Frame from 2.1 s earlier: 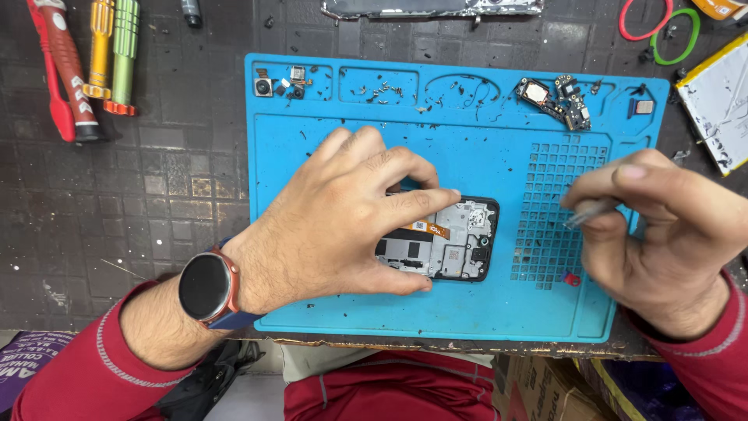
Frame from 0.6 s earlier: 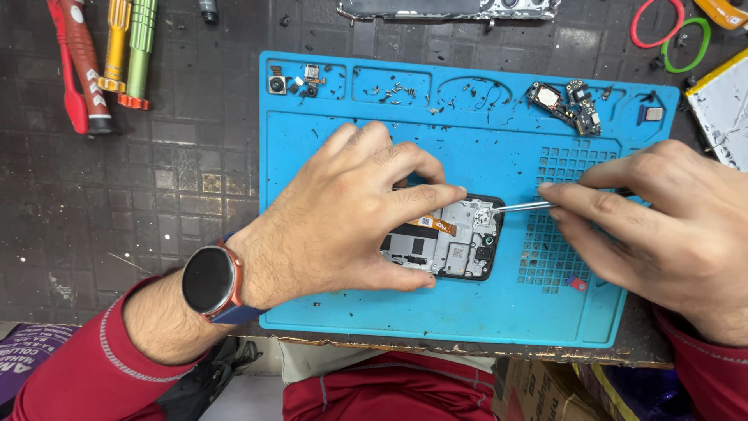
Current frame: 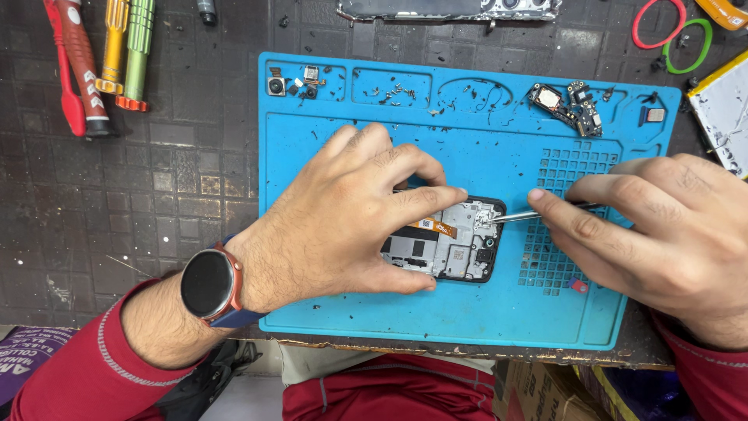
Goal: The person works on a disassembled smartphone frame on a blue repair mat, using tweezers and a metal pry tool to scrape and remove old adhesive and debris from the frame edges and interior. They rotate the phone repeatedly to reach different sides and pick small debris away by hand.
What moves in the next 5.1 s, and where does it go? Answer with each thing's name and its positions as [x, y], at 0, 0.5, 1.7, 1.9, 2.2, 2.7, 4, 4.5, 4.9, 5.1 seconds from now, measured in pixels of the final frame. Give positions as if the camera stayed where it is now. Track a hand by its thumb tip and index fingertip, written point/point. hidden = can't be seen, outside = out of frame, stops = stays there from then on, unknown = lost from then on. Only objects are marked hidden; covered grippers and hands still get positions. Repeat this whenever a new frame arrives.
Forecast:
metal tweezers: [555, 210] [556, 210] [552, 216] [552, 215] [552, 210] [558, 215] [556, 211] [547, 219] [513, 192] [506, 179]
left hand: [422, 285]/[460, 199] [419, 284]/[459, 200] [419, 287]/[460, 198] [421, 284]/[460, 198] [422, 285]/[458, 197] [421, 288]/[460, 198] [422, 288]/[461, 197] [445, 243]/[452, 215] [439, 213]/[427, 203] [429, 197]/[414, 185]
right hand: [563, 216]/[536, 196] [555, 220]/[536, 197] [560, 223]/[535, 201] [556, 220]/[536, 200] [559, 220]/[543, 199] [565, 218]/[540, 199] [575, 208]/[560, 195] [542, 219]/[534, 203] [514, 189]/[502, 177] [520, 173]/[509, 163]

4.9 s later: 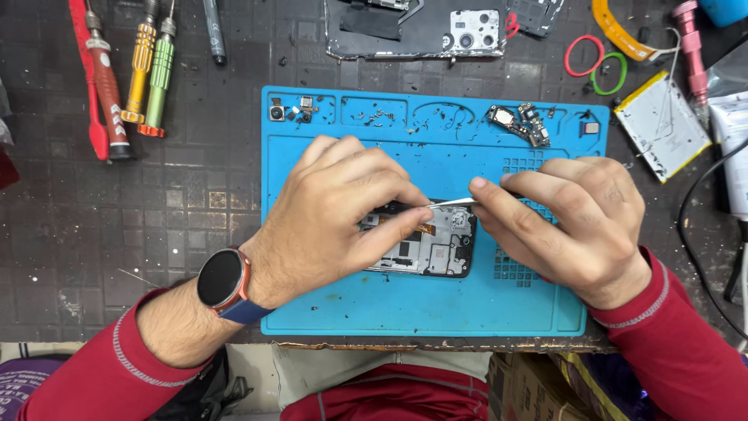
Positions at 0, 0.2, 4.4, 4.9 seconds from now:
metal tweezers: [485, 198] [478, 187] hidden [582, 46]
left hand: [422, 219]/[411, 210] [413, 205]/[399, 195] unknown
right hand: [486, 196]/[474, 184] [491, 181]/[479, 172] unknown

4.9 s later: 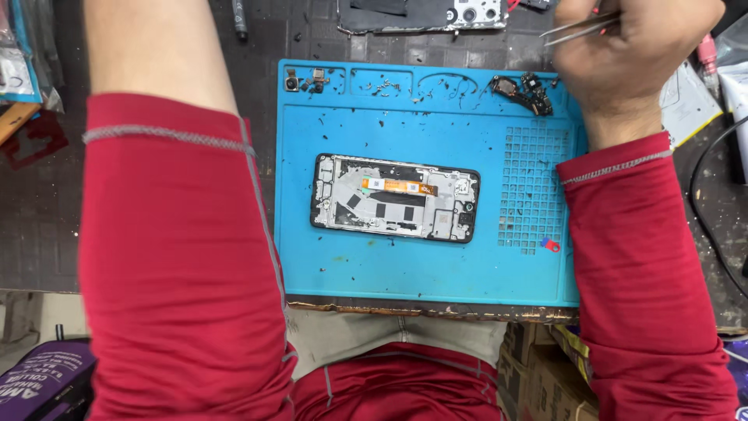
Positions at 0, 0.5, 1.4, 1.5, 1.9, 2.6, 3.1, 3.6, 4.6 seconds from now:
metal tweezers: [590, 26] [571, 34] [482, 107] [472, 119] [420, 156] [396, 165] [405, 161] [413, 144] [371, 234]
right hand: outside/[599, 15] [563, 9]/[569, 14] [478, 107]/[512, 86] [462, 108]/[500, 97] [421, 170]/[429, 145] [411, 177]/[407, 160] [421, 172]/[418, 158] [423, 147]/[424, 135] [379, 234]/[358, 173]

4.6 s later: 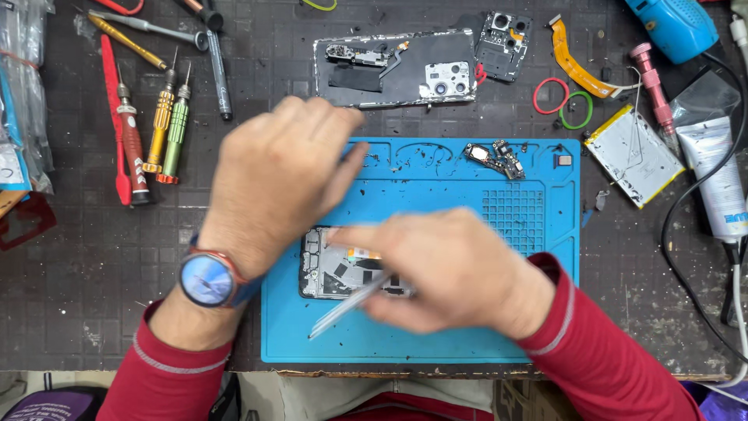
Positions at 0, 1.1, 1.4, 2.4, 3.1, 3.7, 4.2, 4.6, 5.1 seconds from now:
disassembled smartphone frame: [376, 264] [376, 264] [376, 264] [384, 266] [386, 269] [412, 241] [424, 263] [419, 258] [416, 268]
metal tweezers: [360, 296] [486, 141] [480, 142] [576, 124] [542, 113] [548, 88] [517, 97] [518, 105] [531, 170]
left hand: [362, 150]/[349, 128] [385, 187]/[404, 161] [396, 209]/[403, 183] [410, 312]/[396, 237] [397, 310]/[408, 228] [451, 271]/[446, 200] [447, 244]/[466, 222] [439, 225]/[452, 195] [442, 243]/[458, 221]
right hand: [368, 293]/[344, 238] [473, 143]/[484, 129] [480, 146]/[481, 133] [592, 67]/[560, 104] [564, 80]/[570, 106] [573, 83]/[553, 90] [485, 121]/[486, 99] [465, 149]/[483, 126] [463, 197]/[490, 174]

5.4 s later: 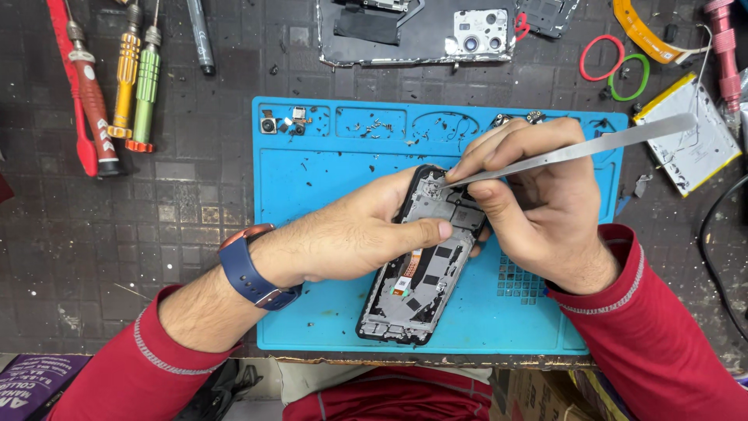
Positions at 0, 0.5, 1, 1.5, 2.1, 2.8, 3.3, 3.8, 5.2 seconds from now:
disassembled smartphone frame: [424, 256] [422, 255] [420, 254] [422, 255] [418, 257] [411, 260] stops
metal tweezers: [570, 153] [565, 152] [550, 175] [568, 151] [552, 157] [546, 162] [553, 158] [559, 169] [556, 152]
right hand: [468, 182]/[503, 163] [470, 182]/[500, 162] [462, 187]/[493, 171] [470, 177]/[500, 162] [457, 189]/[483, 172] [454, 188]/[473, 174] [457, 188]/[476, 175] [455, 192]/[477, 180] [464, 198]/[473, 180]

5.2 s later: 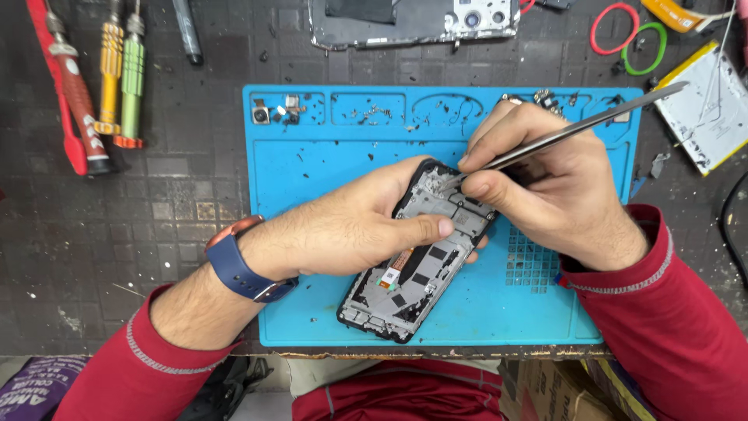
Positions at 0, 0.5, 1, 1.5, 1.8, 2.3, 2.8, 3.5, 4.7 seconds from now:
disassembled smartphone frame: [416, 251] [417, 252] [420, 253] [429, 252] [430, 241] [432, 242] [428, 247] [414, 247] [412, 253]
metal tweezers: [565, 133] [563, 134] [590, 125] [598, 108] [598, 110] [594, 116] [603, 111] [608, 158] [588, 197]
left hand: [451, 223]/[464, 203] [452, 222]/[461, 205] [453, 223]/[468, 205] [452, 199]/[464, 157] [435, 157]/[445, 148] [455, 172]/[456, 166] [414, 146]/[428, 168] [431, 166]/[377, 167] [424, 163]/[375, 169]
right hand: [468, 186]/[477, 166] [470, 187]/[478, 169] [490, 173]/[501, 156] [520, 141]/[531, 123] [513, 147]/[526, 128] [506, 153]/[523, 136] [529, 132]/[546, 116] [518, 175]/[547, 147] [472, 203]/[517, 169]

